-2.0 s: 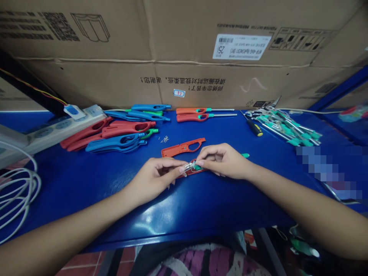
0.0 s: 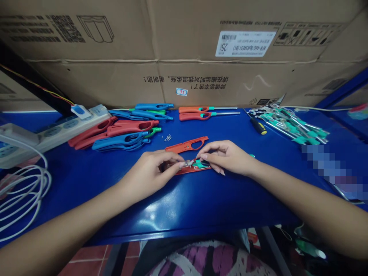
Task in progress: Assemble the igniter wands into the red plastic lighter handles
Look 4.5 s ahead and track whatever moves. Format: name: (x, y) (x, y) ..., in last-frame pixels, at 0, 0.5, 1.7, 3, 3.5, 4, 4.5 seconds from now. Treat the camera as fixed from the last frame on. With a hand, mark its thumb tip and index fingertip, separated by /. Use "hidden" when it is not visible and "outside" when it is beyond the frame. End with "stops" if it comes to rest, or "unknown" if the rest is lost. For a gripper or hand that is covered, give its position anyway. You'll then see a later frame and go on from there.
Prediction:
metal igniter wand with green collar: (251, 156) (252, 157) (252, 157) hidden hidden (221, 164) (221, 164)
right hand: (198, 158)/(198, 159) (200, 156)/(199, 159) (200, 158)/(198, 159) (209, 187)/(189, 173) (211, 188)/(190, 178) (208, 165)/(201, 165) (209, 168)/(207, 168)

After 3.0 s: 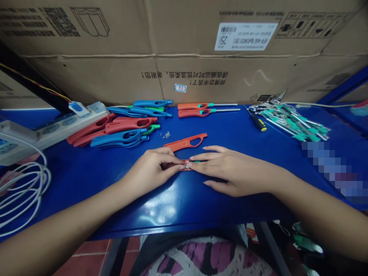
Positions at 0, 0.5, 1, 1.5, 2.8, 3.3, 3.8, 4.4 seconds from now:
red handle shell with green trigger: (189, 167) (188, 167) (193, 165) stops
left hand: (185, 167)/(188, 165) (183, 167)/(188, 166) (182, 169)/(187, 167) (183, 168)/(186, 167) (182, 173)/(202, 169) stops
right hand: (208, 184)/(188, 170) (209, 185)/(188, 174) (207, 162)/(200, 162) (208, 164)/(206, 165) stops

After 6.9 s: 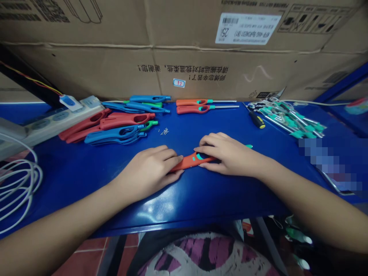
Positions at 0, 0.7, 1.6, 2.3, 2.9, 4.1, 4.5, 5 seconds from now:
red handle shell with green trigger: (190, 164) (192, 157) (191, 166) (190, 165) (192, 157) (184, 153) (191, 158) (193, 157)
red handle cover half: (190, 160) (193, 155) (190, 164) (190, 163) (192, 155) (184, 152) (190, 156) (193, 155)
metal igniter wand with green collar: (247, 146) hidden (249, 149) (252, 148) hidden (233, 136) (216, 154) (228, 148)
left hand: (182, 170)/(182, 162) (181, 161)/(182, 157) (188, 173)/(186, 162) (188, 173)/(192, 163) (184, 165)/(187, 157) (184, 154)/(179, 167) (186, 164)/(189, 153) (183, 163)/(183, 154)
right hand: (202, 166)/(195, 154) (201, 160)/(204, 156) (203, 170)/(192, 160) (200, 165)/(194, 161) (206, 158)/(211, 155) (213, 149)/(206, 146) (204, 159)/(207, 155) (219, 153)/(222, 151)

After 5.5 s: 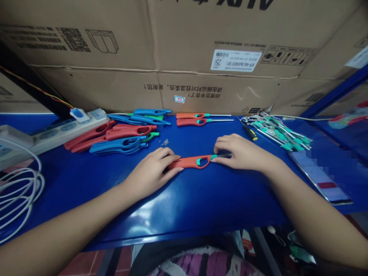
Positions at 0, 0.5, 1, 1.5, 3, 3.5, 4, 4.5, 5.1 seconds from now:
red handle shell with green trigger: (190, 163) (191, 164) (190, 166) (194, 167) (199, 168) (201, 167) (200, 167) (195, 169) (199, 168)
red handle cover half: (190, 162) (191, 161) (190, 164) (194, 164) (199, 166) (201, 165) (200, 166) (195, 167) (200, 165)
metal igniter wand with green collar: (223, 156) (229, 155) (230, 158) (237, 157) (251, 155) (250, 155) (249, 155) (246, 156) (252, 155)
black and yellow screwdriver: (250, 133) (249, 127) (176, 139) (180, 128) (213, 149) (211, 145) (210, 144) (204, 156) (213, 144)
left hand: (182, 169)/(182, 160) (176, 169)/(184, 159) (178, 171)/(186, 161) (180, 173)/(188, 161) (186, 179)/(194, 167) (189, 184)/(192, 177) (188, 179)/(191, 177) (187, 183)/(191, 172) (187, 180)/(189, 176)
right hand: (214, 157)/(219, 155) (248, 131)/(251, 130) (186, 139)/(182, 137) (194, 124)/(189, 125) (210, 128)/(214, 140) (214, 121)/(213, 136) (215, 119)/(214, 135) (200, 141)/(204, 148) (219, 122)/(217, 136)

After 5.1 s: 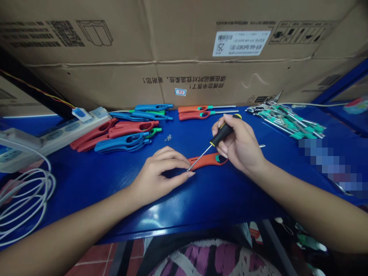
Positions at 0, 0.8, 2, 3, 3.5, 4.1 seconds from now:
left hand: (192, 174)/(195, 170) (193, 175)/(194, 176) (197, 186)/(202, 169) (193, 173)/(195, 160) (192, 173)/(192, 167) (192, 173)/(191, 168)
right hand: (224, 112)/(222, 128) (215, 127)/(216, 134) (207, 158)/(213, 113) (203, 148)/(209, 112) (206, 145)/(216, 109) (205, 147)/(213, 112)

